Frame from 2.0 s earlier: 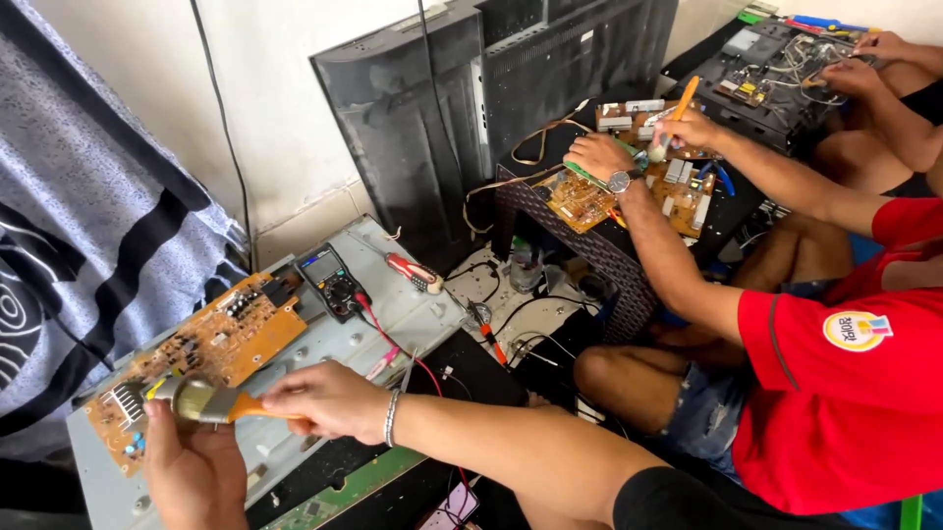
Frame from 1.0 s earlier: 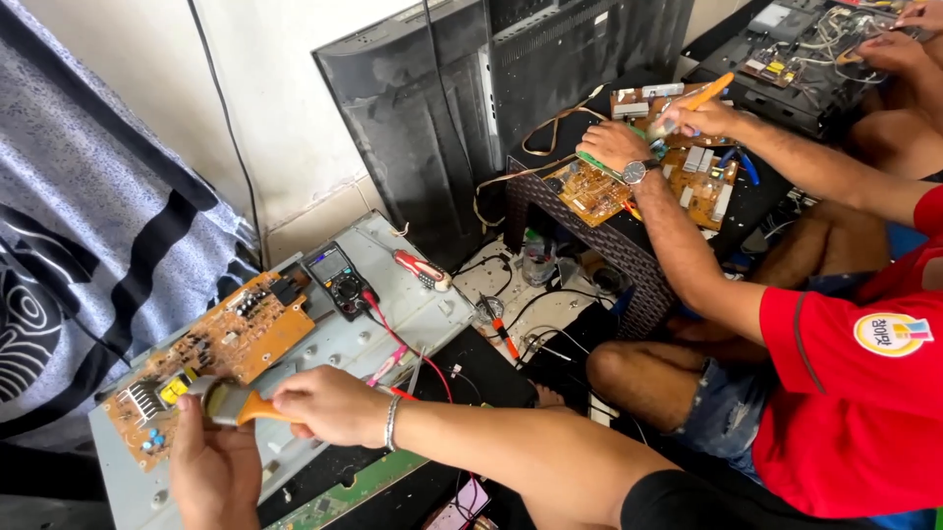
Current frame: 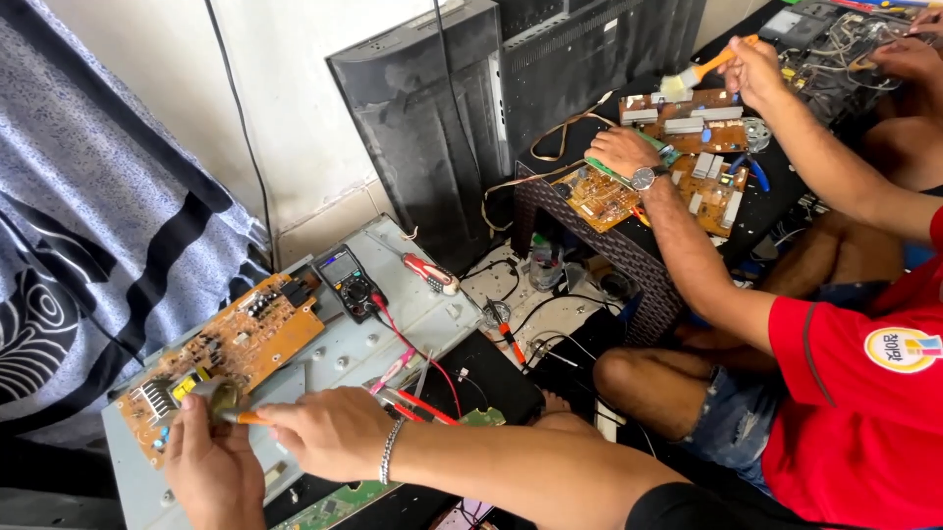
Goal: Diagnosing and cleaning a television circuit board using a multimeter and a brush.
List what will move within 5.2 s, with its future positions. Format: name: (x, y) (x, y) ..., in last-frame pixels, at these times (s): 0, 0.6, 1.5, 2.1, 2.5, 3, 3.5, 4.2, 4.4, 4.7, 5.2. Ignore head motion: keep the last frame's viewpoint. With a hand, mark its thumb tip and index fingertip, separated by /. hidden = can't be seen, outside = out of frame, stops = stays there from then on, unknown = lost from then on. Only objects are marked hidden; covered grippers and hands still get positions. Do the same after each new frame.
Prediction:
orange-handled paintbrush: (248, 418) (230, 435) (249, 415) (237, 429) (224, 438) (239, 433) (236, 428) (234, 439) (237, 435) (242, 427) (234, 434)
small round metal part: (218, 400) (199, 415) (205, 412) (198, 418) (186, 425) (194, 426) (187, 427) (177, 436) (194, 431) (200, 426) (182, 434)
left hand: (185, 407)/(203, 394) (165, 412)/(180, 402) (170, 411)/(192, 394) (154, 422)/(200, 396) (131, 434)/(190, 402) (148, 426)/(199, 401) (147, 428)/(184, 406) (124, 448)/(166, 416) (146, 432)/(191, 406) (155, 425)/(192, 399) (132, 439)/(170, 402)
right hand: (280, 423)/(265, 420) (262, 434)/(249, 429) (280, 428)/(263, 416) (269, 442)/(249, 424) (267, 443)/(250, 435) (277, 444)/(248, 434) (276, 439)/(245, 427) (271, 445)/(242, 439) (272, 446)/(246, 437) (270, 439)/(248, 426) (268, 438)/(245, 429)

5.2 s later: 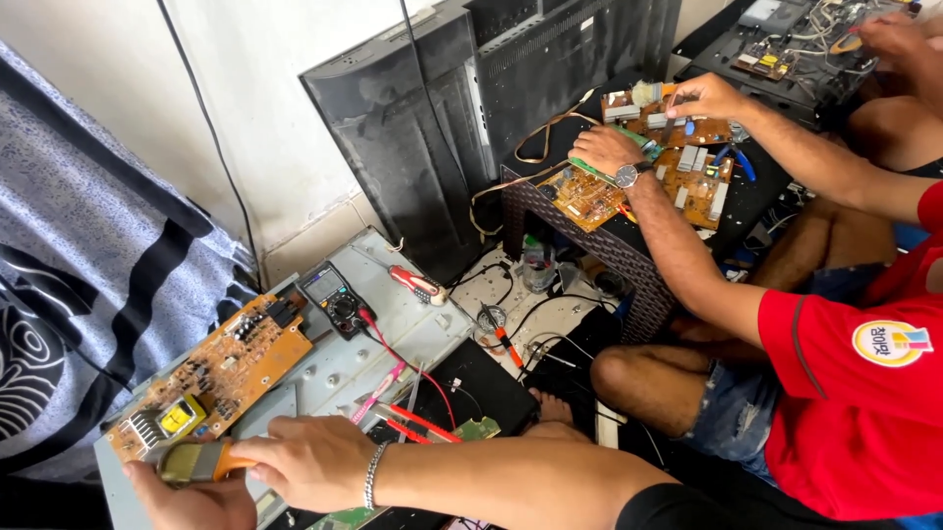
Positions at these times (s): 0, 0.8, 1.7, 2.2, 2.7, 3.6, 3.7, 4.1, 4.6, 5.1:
small round metal part: (174, 462) (177, 462) (176, 463) (176, 463) (177, 463) (187, 459) (191, 452) (186, 462) stops
left hand: (123, 471)/(161, 430) (125, 467)/(159, 430) (126, 470)/(161, 435) (125, 469)/(167, 438) (125, 470)/(168, 438) (141, 462)/(178, 431) (147, 454)/(184, 423) (140, 464)/(171, 428) (141, 464)/(171, 431) (137, 466)/(168, 436)

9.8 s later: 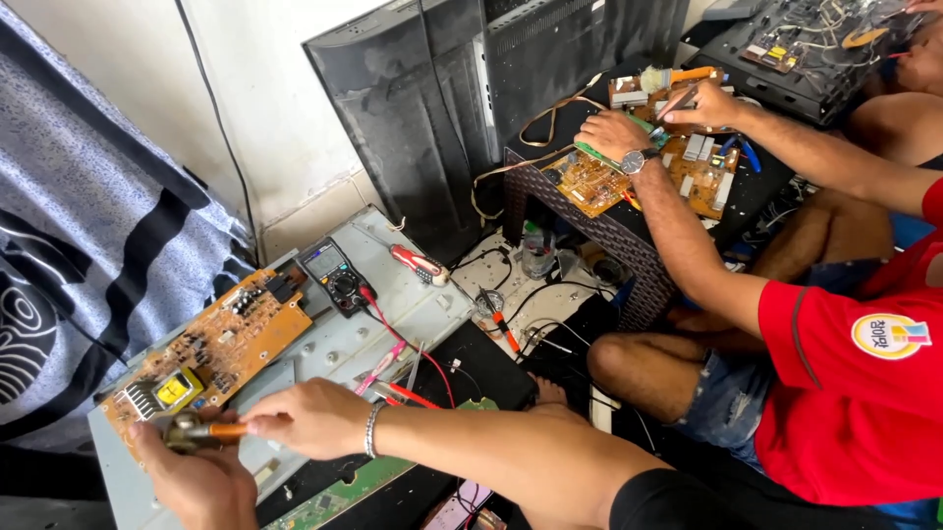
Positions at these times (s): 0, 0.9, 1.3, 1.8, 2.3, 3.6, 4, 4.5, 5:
orange-handled paintbrush: (220, 430) (223, 422) (218, 444) (234, 418) (234, 417) (331, 388) stops
small round metal part: (183, 431) (187, 428) (183, 439) (190, 428) (185, 429) (168, 438) (173, 443) (190, 415) (203, 410)
metal tweezers: (414, 370) (414, 370) (414, 370) (414, 370) (414, 370) (414, 370) (414, 370) (392, 372) (393, 342)
left hand: (135, 433)/(171, 411) (138, 433)/(170, 409) (139, 435)/(168, 417) (154, 424)/(182, 413) (124, 436)/(164, 416) (104, 468)/(176, 427) (118, 455)/(174, 430) (143, 425)/(195, 412) (163, 422)/(205, 406)
right hand: (259, 419)/(250, 425) (258, 422)/(250, 430) (255, 427)/(250, 435) (264, 409)/(265, 421) (263, 410)/(265, 413) unknown

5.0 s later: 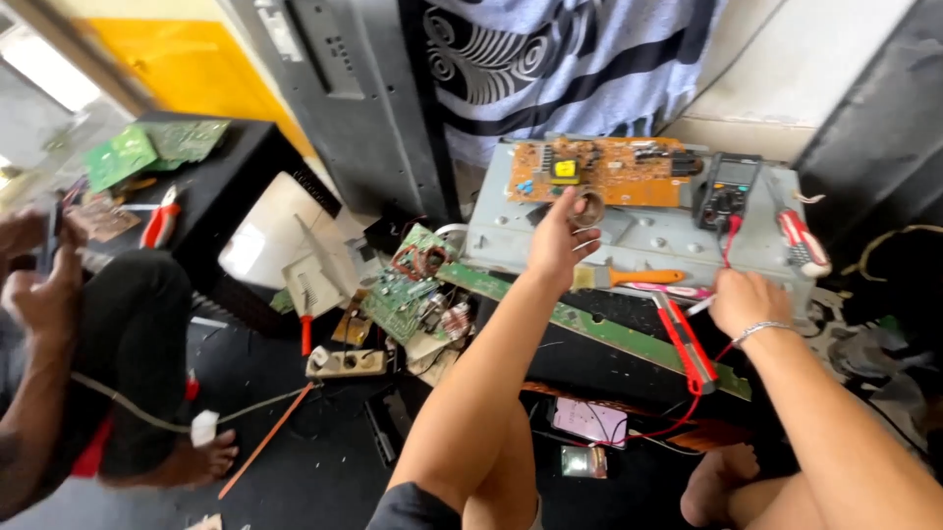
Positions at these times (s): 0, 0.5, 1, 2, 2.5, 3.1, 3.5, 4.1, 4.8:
small round metal part: (585, 208) (584, 201) (592, 212) (621, 221) (660, 244) stops
metal tweezers: (703, 305) (706, 297) (711, 302) (738, 281) (736, 264) (705, 267) (712, 258) (708, 256) (712, 250)
left hand: (569, 190)/(584, 206) (566, 187)/(587, 198) (580, 187)/(592, 205) (604, 195)/(625, 217) (656, 214)/(656, 243) (664, 215)/(660, 249) (658, 215)/(655, 253) stops
right hand: (717, 300)/(717, 298) (713, 280)/(724, 283) (737, 292)/(731, 284) (735, 279)/(727, 254) (706, 253)/(698, 250) (692, 249)/(682, 243) stops

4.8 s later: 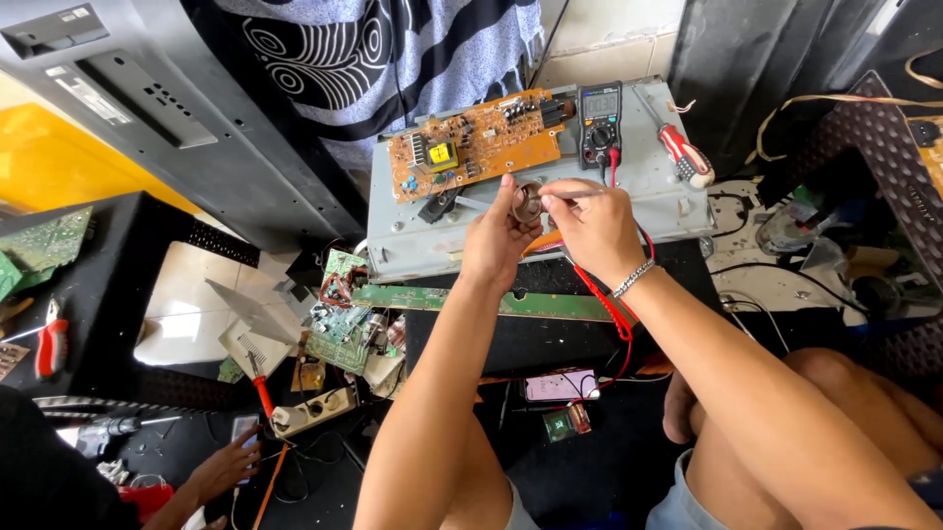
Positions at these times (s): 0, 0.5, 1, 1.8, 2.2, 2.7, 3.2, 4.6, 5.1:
small round metal part: (526, 203) (523, 202) (526, 203) (500, 199) (480, 229) (475, 221) (552, 218) (543, 210) (545, 210)
metal tweezers: (572, 194) (563, 202) (563, 201) (612, 181) (631, 182) (604, 197) (618, 176) (565, 211) (565, 209)
left hand: (505, 175)/(526, 205) (503, 172)/(526, 199) (506, 174)/(529, 202) (473, 190)/(505, 195) (457, 212)/(488, 218) (456, 205)/(478, 203) (530, 205)/(545, 208) (534, 217)/(550, 204) (528, 215)/(542, 207)
right hand: (547, 197)/(541, 195) (542, 199)/(535, 197) (543, 198)/(537, 197) (574, 185)/(569, 184) (605, 187)/(608, 182) (594, 201)/(594, 203) (603, 180)/(603, 170) (555, 212)/(561, 210) (546, 215)/(552, 218)

